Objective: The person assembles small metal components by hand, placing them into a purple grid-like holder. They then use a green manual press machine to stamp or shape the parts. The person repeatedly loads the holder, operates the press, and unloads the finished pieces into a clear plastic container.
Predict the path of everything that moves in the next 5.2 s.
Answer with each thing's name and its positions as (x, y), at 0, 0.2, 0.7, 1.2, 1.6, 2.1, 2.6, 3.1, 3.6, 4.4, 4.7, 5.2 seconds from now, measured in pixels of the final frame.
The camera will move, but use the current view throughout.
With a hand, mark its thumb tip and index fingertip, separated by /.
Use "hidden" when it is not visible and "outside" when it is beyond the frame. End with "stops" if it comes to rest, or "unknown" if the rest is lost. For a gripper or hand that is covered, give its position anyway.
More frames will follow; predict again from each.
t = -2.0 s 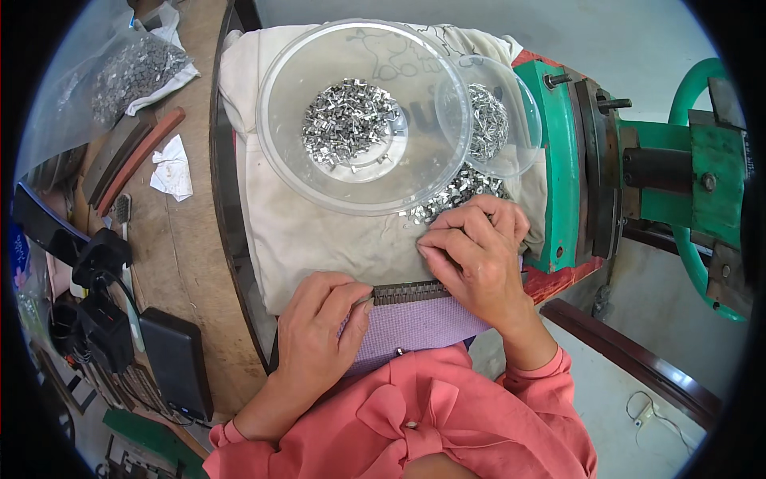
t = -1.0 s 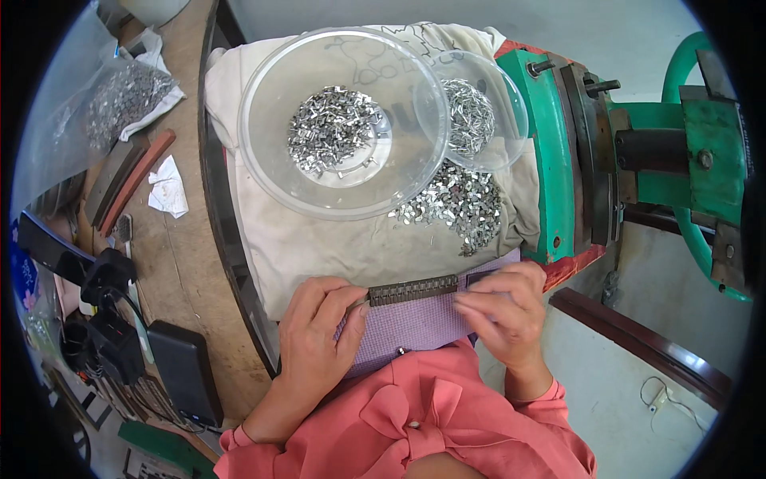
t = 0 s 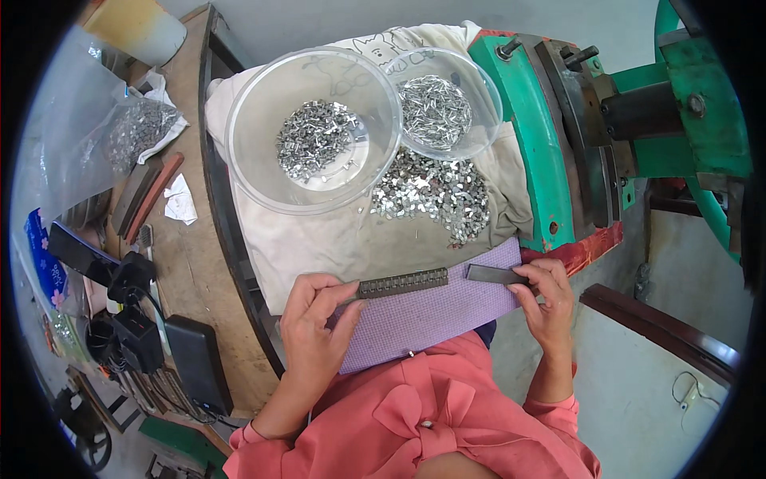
flat plain metal cover bar: (497, 275) (497, 273) (474, 268) (484, 263) (475, 258) (461, 246) (458, 247) (462, 253) (462, 253) (458, 252) (455, 252) (466, 256)
right hand: (510, 288)/(518, 269) (507, 287)/(517, 268) (486, 285)/(497, 265) (494, 282)/(506, 264) (487, 276)/(499, 255) (474, 264)/(488, 246) (475, 266)/(486, 246) (442, 475)/(431, 475) (292, 463)/(261, 455) (468, 287)/(475, 257) (471, 271)/(479, 246) (477, 271)/(485, 250)

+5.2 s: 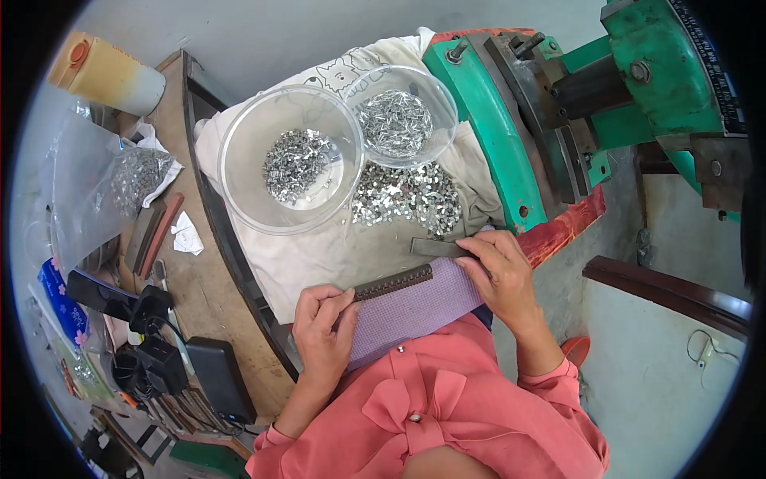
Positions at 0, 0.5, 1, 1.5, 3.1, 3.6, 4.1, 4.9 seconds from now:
slotted dark metal holder bar: (391, 283) (392, 284) (368, 289) (376, 291) (586, 204) (576, 229) (560, 168) (563, 169)
flat plain metal cover bar: (445, 249) (433, 259) (403, 277) (382, 284) (590, 200) (580, 226) (563, 165) (566, 168)
left hand: (356, 306)/(349, 292) (354, 307)/(349, 293) (352, 303)/(347, 291) (354, 298)/(344, 303) (565, 170)/(567, 162) (566, 196)/(564, 188) (535, 205)/(564, 171) (531, 210)/(558, 152)
right hand: (460, 262)/(464, 242) (453, 270)/(455, 249) (432, 283)/(426, 262) (418, 293)/(405, 273) (584, 222)/(597, 214) (569, 241)/(585, 233) (570, 206)/(578, 184) (585, 161)/(582, 150)

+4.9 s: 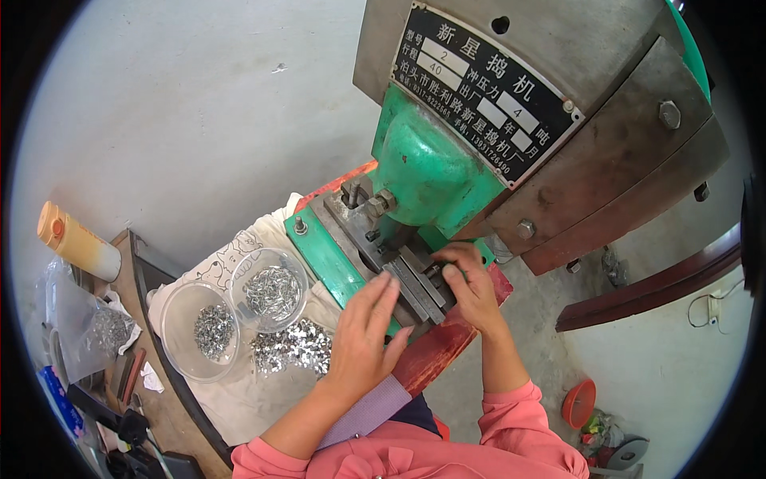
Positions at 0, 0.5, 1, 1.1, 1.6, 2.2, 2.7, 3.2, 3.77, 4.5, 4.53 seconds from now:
slotted dark metal holder bar: (416, 289) (414, 291) (399, 272) (397, 262) (395, 261) (403, 261) (401, 259) (398, 263) (412, 286) stops
flat plain metal cover bar: (420, 286) (418, 288) (402, 268) (401, 260) (398, 259) (406, 259) (404, 256) (402, 261) (416, 284) stops
green press handwheel: (692, 60) (700, 65) (705, 73) hidden hidden hidden hidden hidden (700, 62) (694, 57) (694, 57)
steel sliding press die block: (385, 255) (385, 256) (379, 248) (378, 240) (373, 239) (380, 238) (378, 238) (376, 240) (383, 254) stops
left hand: (403, 332)/(398, 280) (418, 325)/(382, 261) (407, 295)/(369, 238) (404, 286)/(366, 230) (403, 277)/(364, 221) (406, 275)/(368, 220) (404, 276)/(364, 221) (403, 279)/(363, 224) (413, 320)/(378, 260) stops
right hand: (451, 266)/(449, 255) (655, 199)/(656, 182) (696, 92)/(687, 86) (687, 51)/(677, 50) (690, 126)/(694, 119) (683, 155)/(683, 150) (678, 99)/(677, 96) (671, 166)/(674, 160) (684, 149)/(684, 142) (435, 267)/(431, 270) (435, 267)/(430, 270)

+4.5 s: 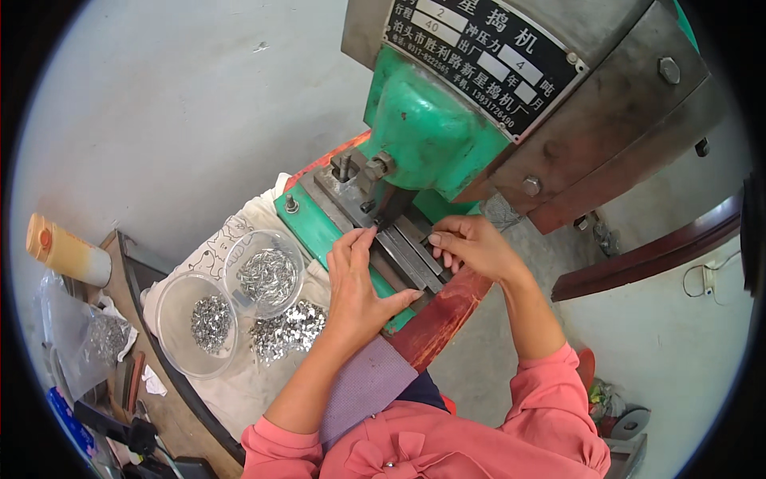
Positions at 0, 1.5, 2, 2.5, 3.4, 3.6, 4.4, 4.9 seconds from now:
slotted dark metal holder bar: (406, 259) (463, 314) (230, 320) (197, 325) (324, 407) stops
flat plain metal cover bar: (409, 256) (464, 313) (226, 313) (293, 354) (361, 370) stops
left hand: (409, 296)/(371, 228) (434, 314)/(422, 310) (222, 334)/(222, 306) (196, 351)/(198, 329) (305, 406)/(296, 399) (302, 400)/(296, 396) (268, 324)/(263, 324) (144, 429)/(135, 428)
right hand: (430, 238)/(425, 241) (497, 331)/(487, 317) (253, 305)/(246, 286) (307, 339)/(304, 329) (328, 389)/(323, 382) (327, 389)/(325, 384) (318, 368)/(319, 361) (315, 359)/(312, 355)

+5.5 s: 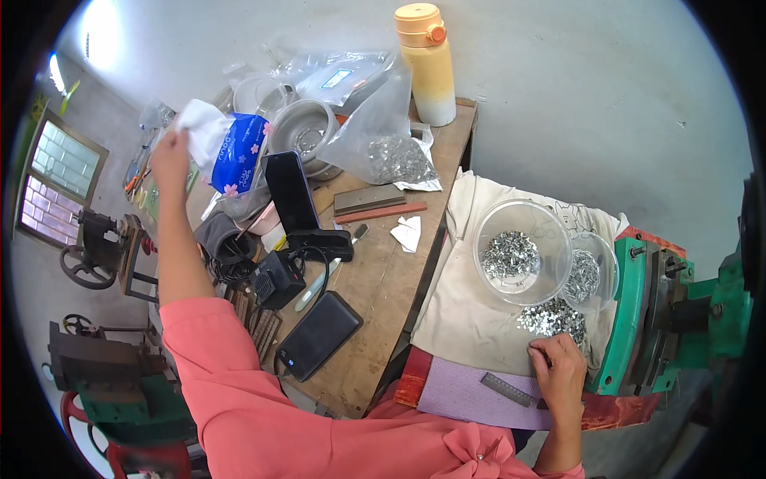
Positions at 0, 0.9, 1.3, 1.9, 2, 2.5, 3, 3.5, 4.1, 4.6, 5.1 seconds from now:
white paper tissue: (203, 129) (634, 463) (586, 409) (527, 348) (529, 345) (505, 358) (509, 404) (510, 462) (434, 385) (341, 245) (356, 261)
left hand: (190, 131)/(185, 142) (474, 433)/(520, 382) (496, 446)/(529, 419) (479, 381)/(488, 343) (479, 372)/(487, 339) (479, 391)/(498, 334) outside outside (432, 420)/(451, 413) (314, 282)/(339, 259) (408, 332)/(421, 323)
right hand: (534, 354)/(538, 349) (555, 433)/(543, 351) (526, 465)/(522, 404) (564, 379)/(578, 333) (564, 376)/(580, 332) (497, 397)/(505, 363) outside outside/(473, 459) (474, 446)/(481, 392) (495, 415)/(507, 392) (509, 402)/(516, 384)

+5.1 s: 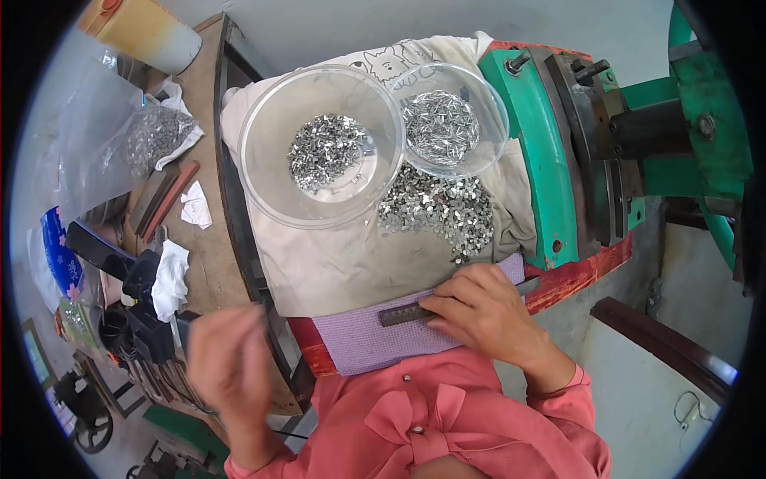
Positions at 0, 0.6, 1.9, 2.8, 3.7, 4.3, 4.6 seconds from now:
left hand: (248, 326)/(248, 312) (374, 246)/(375, 236) (359, 277)/(360, 268) (384, 328)/(381, 320) (391, 326)/(389, 306) (379, 245)/(379, 228) (376, 256)/(376, 250)
right hand: (436, 322)/(430, 301) (424, 263)/(425, 257) (414, 235)/(415, 232) (402, 288)/(399, 277) (428, 238)/(415, 220) (426, 252)/(423, 240) (425, 262)/(421, 250)

